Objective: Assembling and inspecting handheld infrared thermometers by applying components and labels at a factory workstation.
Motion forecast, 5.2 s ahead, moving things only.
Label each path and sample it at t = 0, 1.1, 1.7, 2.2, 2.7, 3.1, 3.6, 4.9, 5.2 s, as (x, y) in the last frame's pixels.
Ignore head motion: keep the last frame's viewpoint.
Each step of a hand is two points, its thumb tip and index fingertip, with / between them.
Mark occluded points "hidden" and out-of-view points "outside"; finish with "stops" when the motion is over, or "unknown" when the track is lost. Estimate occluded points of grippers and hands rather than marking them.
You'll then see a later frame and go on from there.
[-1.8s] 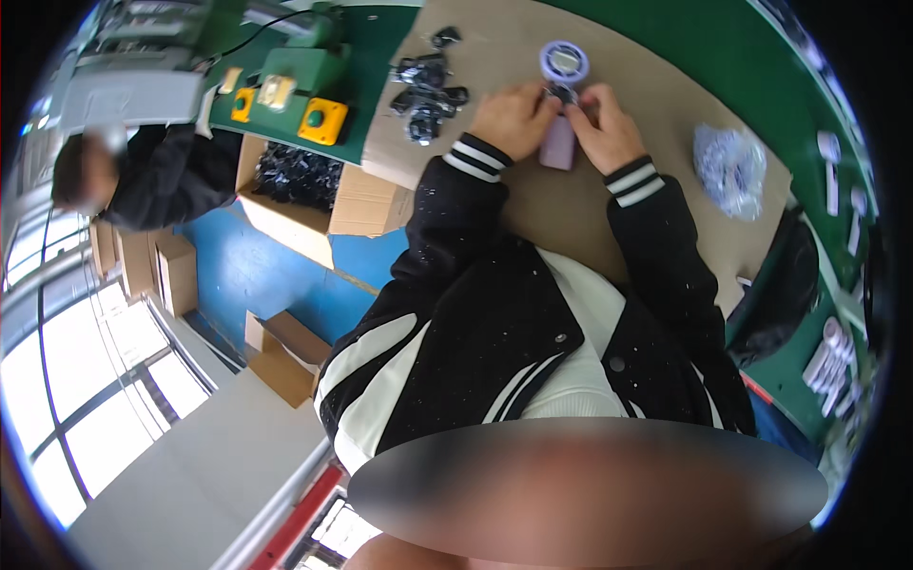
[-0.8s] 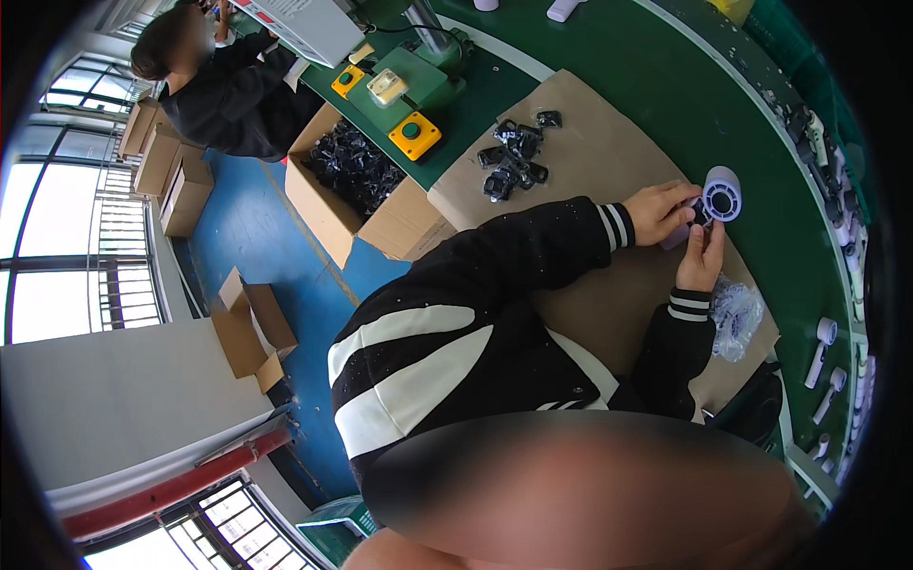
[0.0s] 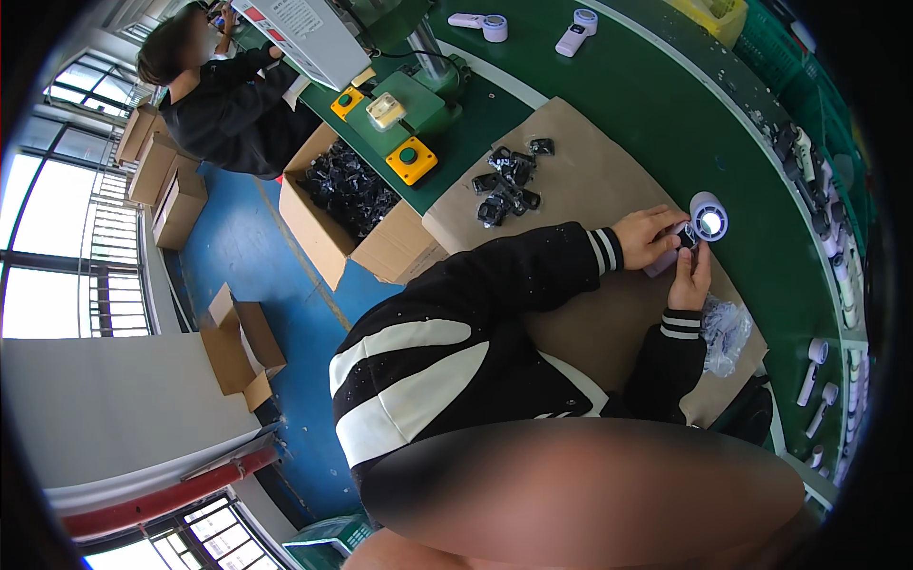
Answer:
lilac handheld device with round head: (690, 235) (703, 248) (674, 193) (714, 205) stops
small black display cover: (688, 238) hidden (673, 199) (717, 204) stops
left hand: (671, 241)/(685, 218) (674, 242)/(684, 227) (657, 198)/(662, 180) (672, 248)/(675, 208) (665, 262)/(674, 231) (663, 267)/(676, 243) (667, 271)/(679, 249) (671, 278)/(682, 260) (670, 273)/(681, 256)
right hand: (685, 251)/(695, 232) (685, 252)/(694, 233) (649, 254)/(646, 243) (691, 206)/(687, 202) (791, 312)/(794, 296) (747, 318)/(746, 301) (740, 336)/(748, 338) (732, 337)/(733, 329) (744, 317)/(748, 299)

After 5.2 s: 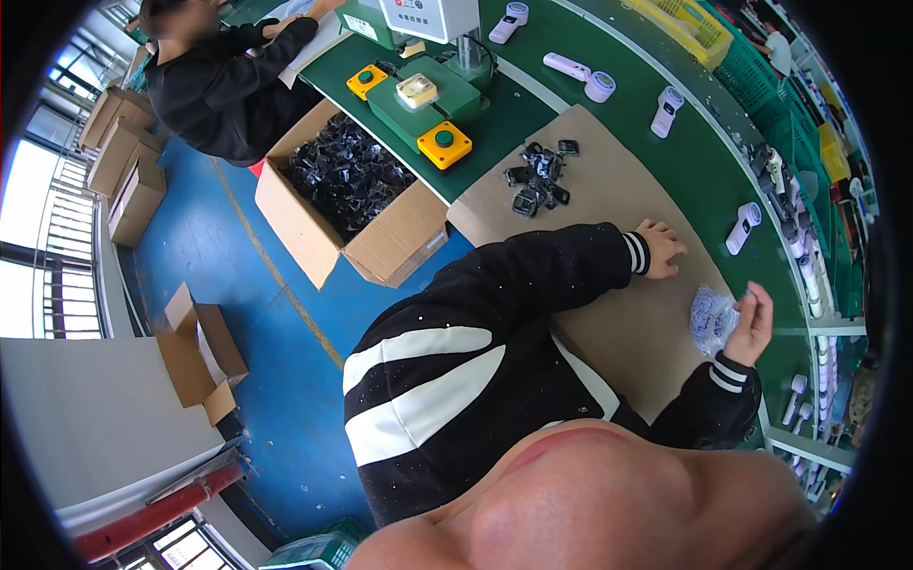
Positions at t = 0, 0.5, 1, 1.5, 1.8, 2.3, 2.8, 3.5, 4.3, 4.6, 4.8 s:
lilac handheld device with round head: (582, 76) (582, 76) (585, 86) (656, 158) (662, 245) (664, 250) (660, 230) (651, 221) (639, 221) stops
left hand: (671, 269)/(679, 254) (657, 199)/(664, 186) (565, 85)/(572, 71) (648, 139)/(638, 133) (636, 213)/(629, 197) (591, 201)/(603, 179) (540, 162)/(544, 146) (537, 133)/(534, 128) (632, 201)/(640, 184) (636, 207)/(644, 194) (637, 208)/(645, 196)
right hand: (746, 300)/(748, 284) (634, 256)/(634, 247) (612, 253)/(610, 248) (624, 242)/(624, 240) (646, 242)/(648, 239) (636, 242)/(639, 239) (634, 223)/(637, 221) (637, 223)/(648, 216) (655, 217)/(658, 218) (651, 220)/(649, 230) (645, 223)/(645, 225)

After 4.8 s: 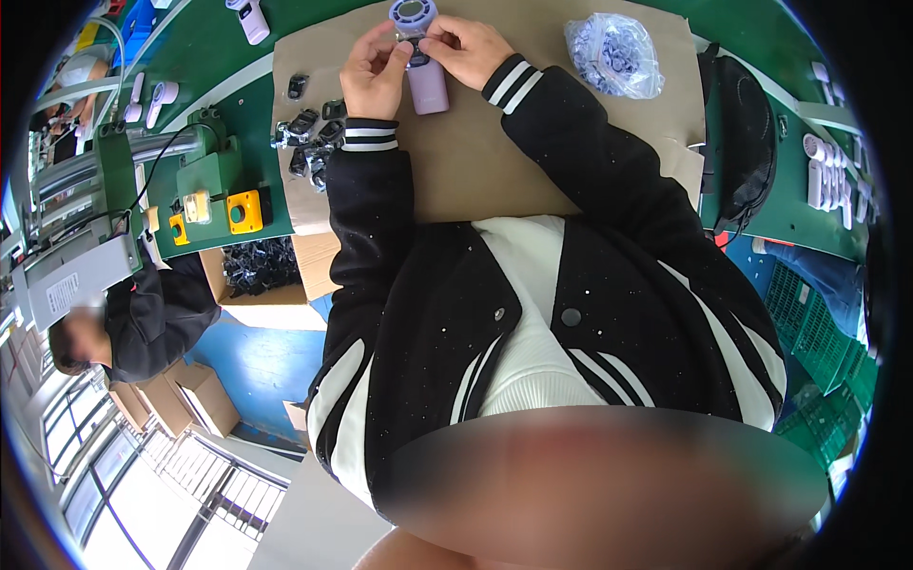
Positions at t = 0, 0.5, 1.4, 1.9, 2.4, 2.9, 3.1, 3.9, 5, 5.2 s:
lilac handheld device with round head: (421, 57) (422, 61) (427, 51) (430, 15) (428, 12) (440, 14) (454, 13) outside outside outside
small black display cover: (417, 53) (420, 51) (428, 40) (448, 23) (438, 33) (451, 24) (456, 21) (475, 10) hidden hidden
left hand: (404, 50)/(398, 31) (406, 52)/(401, 43) (420, 55)/(411, 42) (431, 45)/(416, 22) (436, 60)/(419, 26) (439, 49)/(419, 35) (438, 48)/(423, 36) (445, 54)/(399, 16) (493, 97)/(494, 67) (469, 116)/(475, 84)
right hand: (430, 48)/(437, 46) (427, 44)/(435, 42) (439, 56)/(441, 37) (455, 35)/(446, 15) (450, 35)/(439, 15) (471, 29)/(459, 10) (484, 27)/(471, 12) (480, 49)/(466, 31) (654, 42)/(644, 29) (646, 38)/(641, 23)

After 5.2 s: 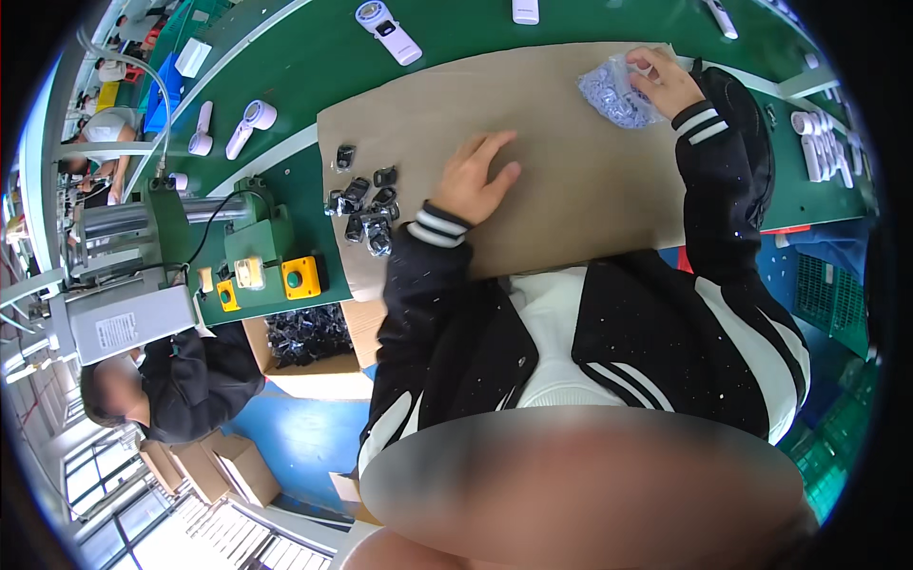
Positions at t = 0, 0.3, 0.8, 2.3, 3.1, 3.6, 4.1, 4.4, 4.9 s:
lilac handheld device with round head: (250, 127) (250, 127) (269, 110) (432, 155) (432, 155) (432, 155) (432, 155) (435, 152) (439, 147)
small black display cover: hidden hidden hidden hidden (427, 139) (408, 143) (391, 152) (418, 137) (433, 131)
left hand: (512, 173)/(513, 142) (330, 125)/(311, 97) (273, 120)/(256, 108) (343, 153)/(326, 158) (431, 151)/(419, 145) (415, 155)/(408, 154) (396, 163)/(390, 163) (421, 152)/(419, 148) (426, 144)/(429, 140)
right hand: (643, 74)/(636, 60) (651, 100)/(643, 85) (645, 109)/(631, 89) (660, 78)/(650, 74) (465, 109)/(456, 108) (465, 121)/(449, 119) (451, 135)/(446, 136) (450, 142)/(441, 132) (462, 138)/(456, 132)

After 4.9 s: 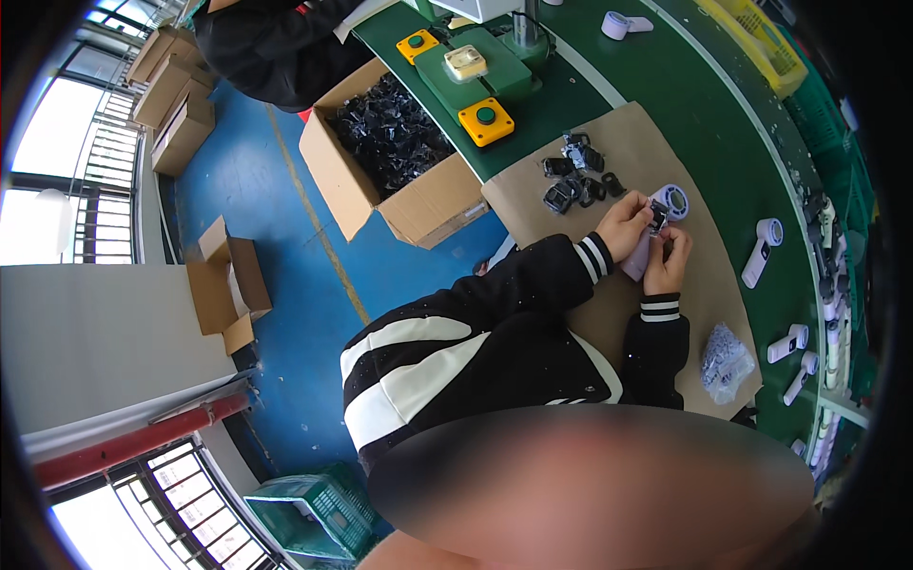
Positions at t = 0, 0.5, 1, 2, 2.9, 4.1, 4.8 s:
lilac handheld device with round head: (653, 228) (653, 231) (652, 221) (652, 230) (656, 233) (688, 225) (680, 217)
small black display cover: (656, 215) (659, 224) (653, 219) (655, 213) (664, 233) (681, 235) (676, 234)
left hand: (646, 213)/(650, 214) (649, 220)/(653, 220) (647, 220)/(652, 220) (640, 211)/(643, 205) (655, 218)/(649, 209) (665, 241)/(681, 215) (673, 231)/(671, 221)
right hand: (655, 240)/(659, 234) (659, 243)/(665, 233) (653, 245)/(664, 227) (666, 233)/(672, 223) (669, 244)/(669, 252) (681, 248)/(694, 231) (680, 238)/(685, 221)

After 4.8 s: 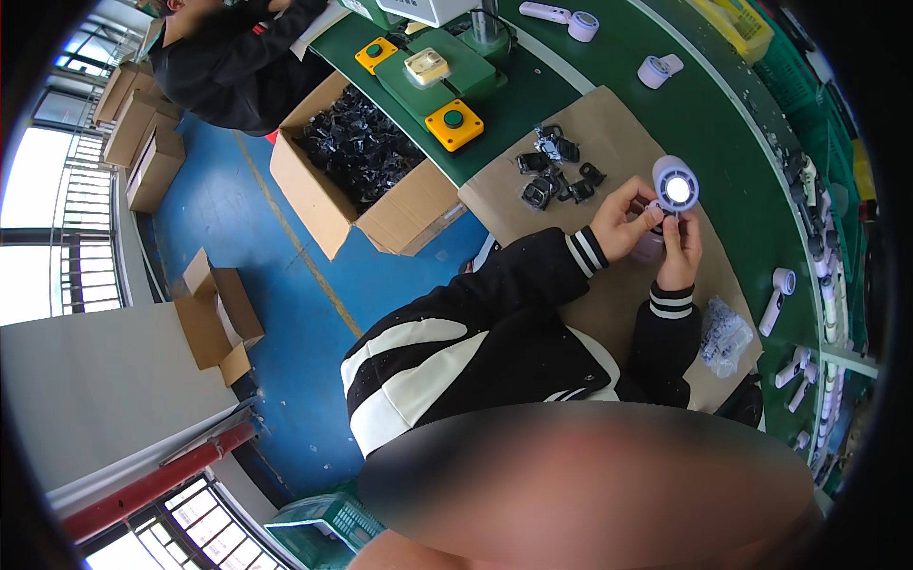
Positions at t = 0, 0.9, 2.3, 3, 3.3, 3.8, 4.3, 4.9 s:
lilac handheld device with round head: (666, 204) (747, 192) (779, 287) stops
lilac handheld device with round head: (658, 68) (658, 68) (696, 213) (680, 254) (672, 249) (660, 251) stops
small black display cover: (662, 217) (751, 194) hidden hidden (780, 269) stops
left hand: (659, 215)/(656, 205) (660, 276)/(675, 243) (657, 236)/(657, 180) (657, 277)/(670, 241) (657, 258)/(666, 228) (578, 180)/(583, 163) (591, 188)/(596, 172) (620, 181)/(624, 175)
right hand: (667, 221)/(670, 203) (731, 189)/(724, 189) (743, 214)/(731, 196) (759, 361)/(769, 343) (729, 348)/(727, 344) (724, 342)/(727, 336) (740, 332)/(740, 323) (689, 290)/(686, 281)

